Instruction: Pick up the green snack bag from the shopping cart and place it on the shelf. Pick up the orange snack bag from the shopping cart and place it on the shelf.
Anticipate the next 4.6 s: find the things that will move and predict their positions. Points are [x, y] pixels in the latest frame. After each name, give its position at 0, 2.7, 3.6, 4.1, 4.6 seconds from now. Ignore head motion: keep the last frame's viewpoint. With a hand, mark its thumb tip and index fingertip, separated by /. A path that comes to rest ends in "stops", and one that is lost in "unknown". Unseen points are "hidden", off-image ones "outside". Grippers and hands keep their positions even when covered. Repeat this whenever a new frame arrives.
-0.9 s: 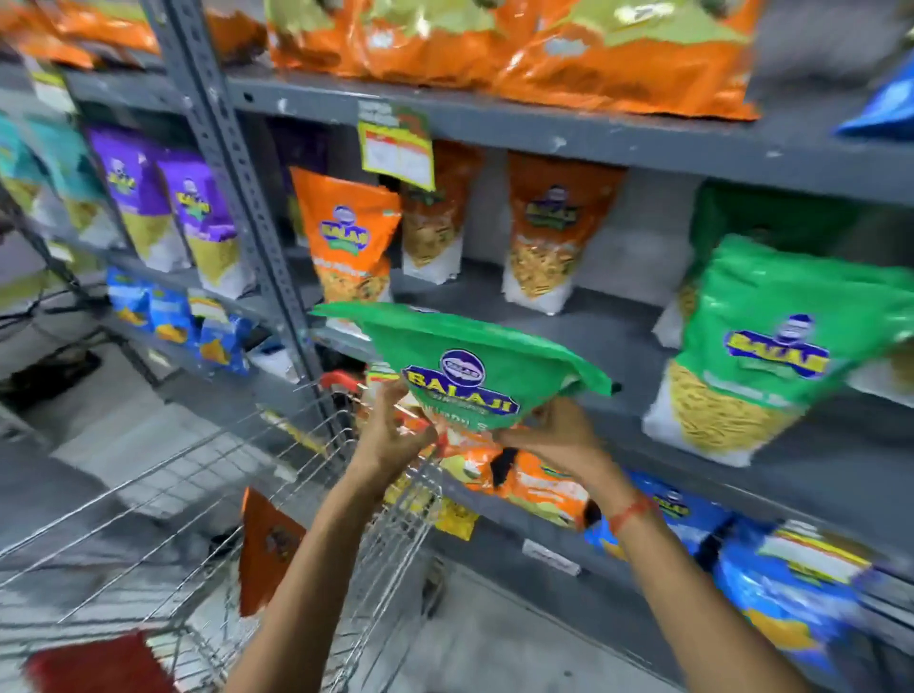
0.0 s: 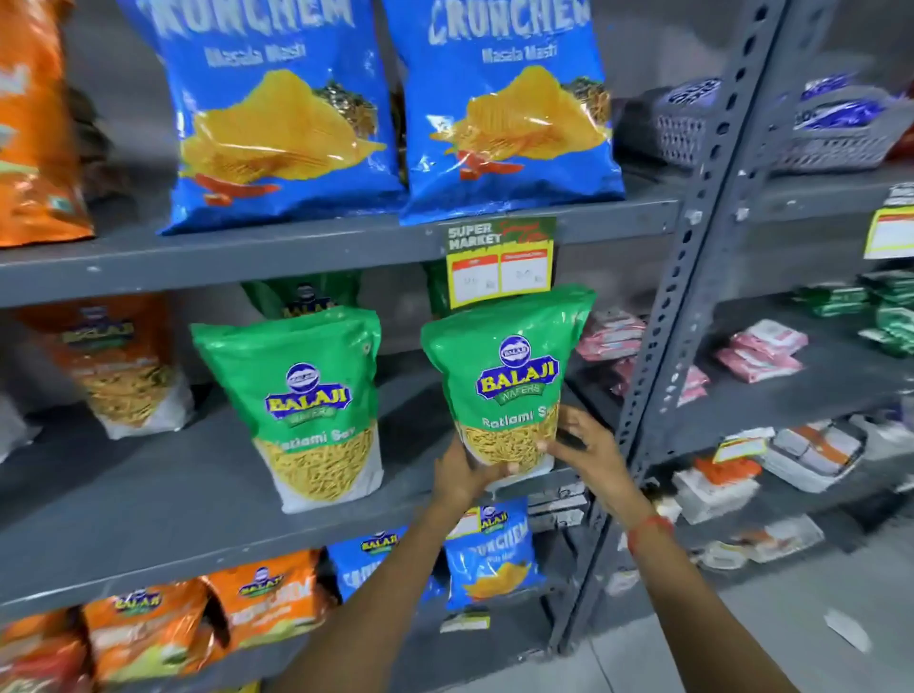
green Balaji Ratlami Sev bag: [508, 386] hidden [229, 470] stops
left hand: [525, 469]/[486, 435] outside outside outside outside
right hand: [537, 450]/[545, 418] outside [81, 465]/[100, 444] [99, 421]/[101, 418] [68, 437]/[73, 441]

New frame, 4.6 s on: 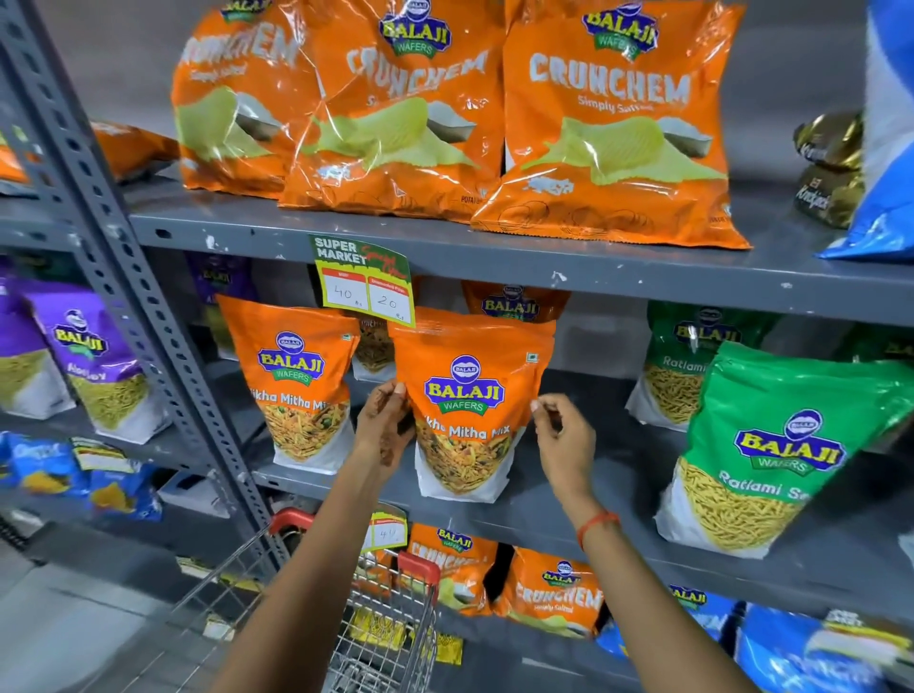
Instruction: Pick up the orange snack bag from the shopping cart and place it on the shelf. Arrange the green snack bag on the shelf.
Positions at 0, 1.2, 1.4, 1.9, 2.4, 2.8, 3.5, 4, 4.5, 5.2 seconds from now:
orange Balaji Mitha Mix bag: [467, 406] [470, 409] [487, 408] [497, 409] [484, 407] [489, 432] stops
left hand: [403, 388]/[410, 385] [449, 494]/[444, 458] [459, 489]/[454, 455] [464, 491]/[454, 461] [459, 495]/[445, 460] [577, 495]/[541, 433] outside outside outside outside
right hand: [536, 403]/[533, 406] [481, 479]/[509, 432] [485, 493]/[519, 452] [494, 493]/[529, 452] [486, 492]/[519, 459] [631, 452]/[651, 420] outside outside outside outside

